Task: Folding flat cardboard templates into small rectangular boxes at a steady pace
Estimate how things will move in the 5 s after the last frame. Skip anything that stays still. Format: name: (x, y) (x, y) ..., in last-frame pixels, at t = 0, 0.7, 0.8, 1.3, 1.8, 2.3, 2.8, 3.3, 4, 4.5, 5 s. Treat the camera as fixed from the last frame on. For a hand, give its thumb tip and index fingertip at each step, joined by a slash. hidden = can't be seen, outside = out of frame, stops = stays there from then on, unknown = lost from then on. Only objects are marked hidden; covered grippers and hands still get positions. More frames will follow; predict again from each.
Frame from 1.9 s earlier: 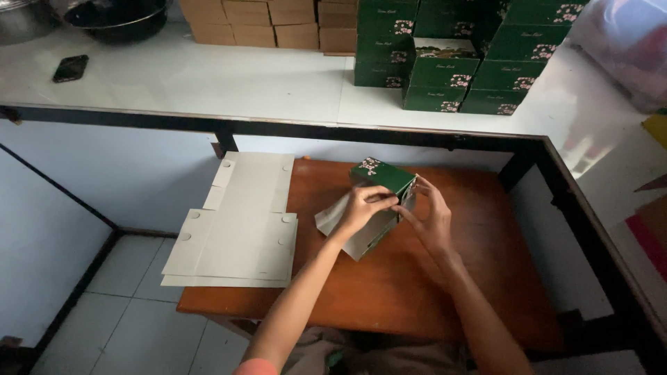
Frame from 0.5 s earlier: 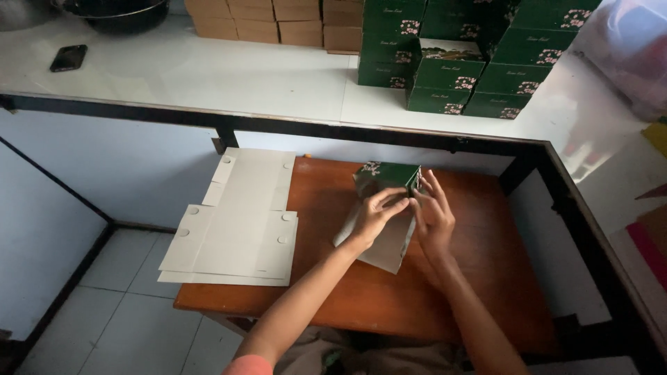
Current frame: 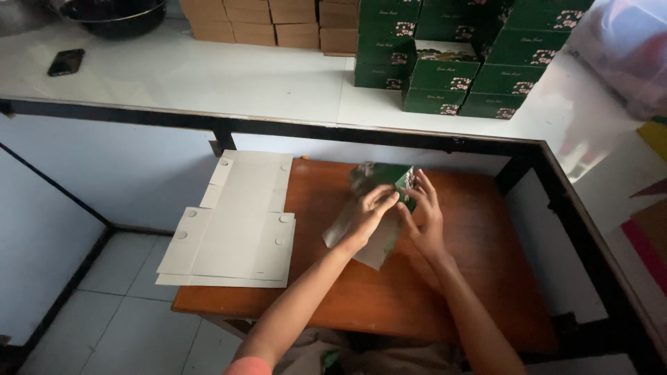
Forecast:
green floral cardboard box: (375, 206) (347, 192) (353, 194) (382, 197) (387, 203) (386, 202) (389, 199) (380, 201) (374, 192) (396, 195) (396, 205)
left hand: (399, 194)/(398, 188) (386, 181)/(385, 185) (393, 191)/(390, 200) (415, 218)/(409, 218) (418, 212)/(405, 199) (421, 206)/(412, 202) (412, 214)/(408, 205) (411, 199)/(410, 199) (396, 195)/(391, 193) (415, 242)/(404, 236) (376, 185)/(358, 159)
right hand: (399, 204)/(405, 185) (390, 215)/(398, 198) (401, 206)/(408, 192) (400, 209)/(417, 197) (420, 196)/(424, 205) (424, 193)/(425, 206) (416, 194)/(423, 209) (406, 200)/(416, 209) (425, 202)/(408, 194) (417, 196)/(436, 174) (432, 196)/(442, 170)

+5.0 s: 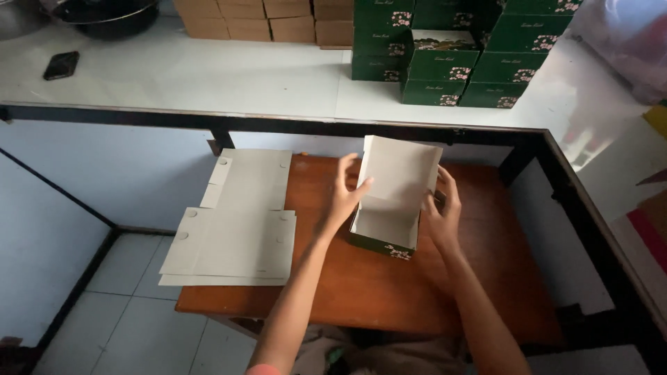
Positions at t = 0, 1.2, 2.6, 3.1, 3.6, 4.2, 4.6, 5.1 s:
green floral cardboard box: (393, 200) (394, 216) (376, 193) (375, 194) (377, 194) (376, 192) (377, 191) (372, 193)
left hand: (372, 181)/(354, 155) (367, 174)/(361, 164) (403, 194)/(399, 188) (403, 196)/(399, 194) (405, 196)/(403, 193) (402, 192)/(403, 189) (404, 194)/(406, 187) (365, 167)/(361, 166)
right hand: (429, 190)/(439, 163) (430, 183)/(440, 167) (407, 195)/(410, 194) (409, 195)/(408, 192) (408, 196)/(413, 194) (409, 196)/(413, 190) (402, 200)/(404, 189) (398, 208)/(405, 195)

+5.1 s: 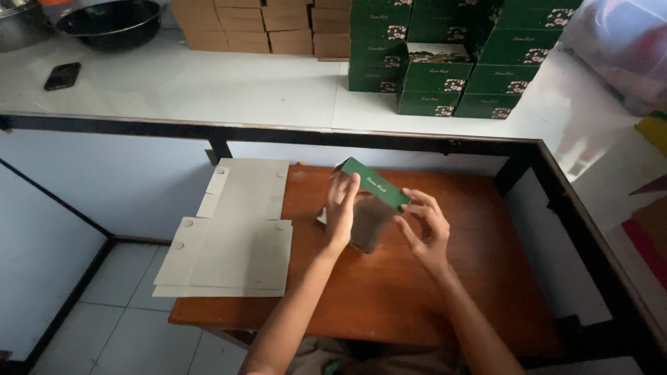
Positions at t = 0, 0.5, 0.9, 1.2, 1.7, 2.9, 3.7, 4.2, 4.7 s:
green floral cardboard box: (368, 203) (370, 189) (372, 196) (372, 196) (368, 201) (369, 200) (351, 194) (374, 198) (391, 193)
left hand: (361, 177)/(357, 176) (408, 218)/(409, 207) (412, 218)/(409, 214) (413, 221)/(409, 215) (416, 223)/(409, 220) (399, 202)/(402, 206) (388, 192)/(382, 193) (343, 174)/(347, 172) (339, 172)/(340, 177)
right hand: (394, 218)/(401, 205) (403, 209)/(414, 197) (412, 201)/(415, 206) (420, 200)/(421, 207) (420, 198)/(422, 209) (403, 210)/(407, 211) (382, 228)/(401, 181) (399, 220)/(401, 195) (421, 194)/(421, 189)

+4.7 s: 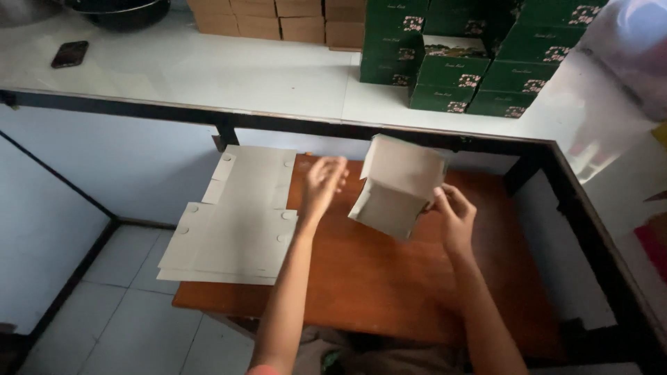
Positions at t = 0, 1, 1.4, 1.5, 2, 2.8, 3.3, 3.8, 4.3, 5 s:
green floral cardboard box: (399, 187) (400, 197) (399, 200) (399, 207) (396, 212) (397, 212) (399, 207) (477, 37) (498, 25) (493, 30)
left hand: (349, 163)/(348, 169) (363, 184)/(365, 188) (364, 188)/(368, 175) (363, 193)/(371, 176) (358, 199)/(370, 184) (364, 198)/(367, 185) (378, 234)/(378, 179) (434, 58)/(421, 19) (468, 35)/(448, 4) (462, 39)/(446, 10)
right hand: (430, 190)/(430, 185) (432, 192)/(435, 185) (429, 199)/(433, 186) (428, 205)/(431, 188) (427, 215)/(426, 191) (425, 213)/(434, 188) (421, 216)/(427, 183) (462, 185)/(439, 184) (449, 185)/(428, 188) (441, 186)/(421, 192)

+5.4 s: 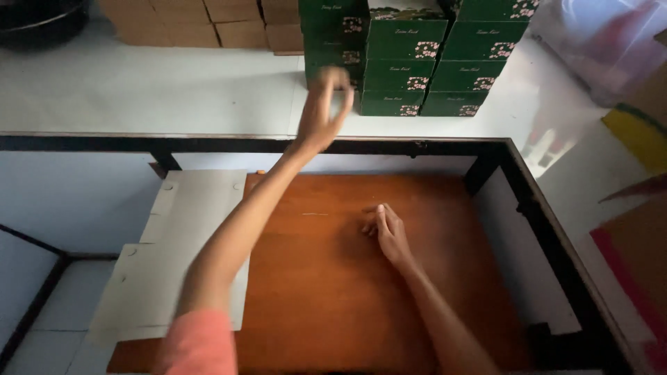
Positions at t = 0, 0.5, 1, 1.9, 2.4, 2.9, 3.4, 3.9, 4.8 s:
flat cardboard box template, grey and green: (188, 250) (188, 250) (188, 250) (192, 240) (190, 241) (191, 234) (132, 206) (269, 232) (326, 230)
left hand: (351, 99)/(345, 80) (201, 341)/(221, 264) (191, 348)/(212, 276) (187, 328)/(197, 287) (181, 330)/(192, 290) (165, 299)/(186, 281) (83, 233)/(87, 213) (313, 252)/(308, 256) (350, 240)/(349, 217)
right hand: (380, 204)/(362, 217) (360, 217)/(347, 222) (354, 221)/(350, 240) (355, 219)/(344, 228) (355, 218)/(343, 229) (357, 218)/(347, 233) (355, 223)/(350, 247) (339, 239)/(326, 251) (365, 217)/(368, 219)

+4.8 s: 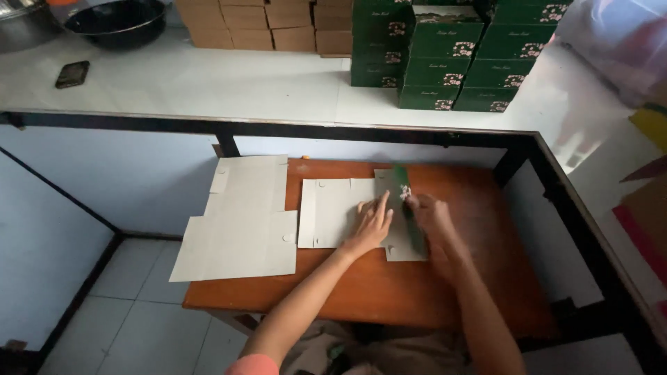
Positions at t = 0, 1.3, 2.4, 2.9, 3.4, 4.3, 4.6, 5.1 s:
left hand: (394, 214)/(394, 193) (397, 224)/(395, 206) (398, 222)/(396, 205) (399, 219)/(394, 208) (384, 192)/(373, 191) (367, 215)/(376, 199) stops
right hand: (407, 196)/(408, 199) (396, 232)/(412, 201) (402, 198)/(410, 186) (414, 200)/(416, 201) (394, 203)/(386, 195) (376, 237)/(391, 212) (376, 208)/(391, 189) (373, 256)/(393, 228)

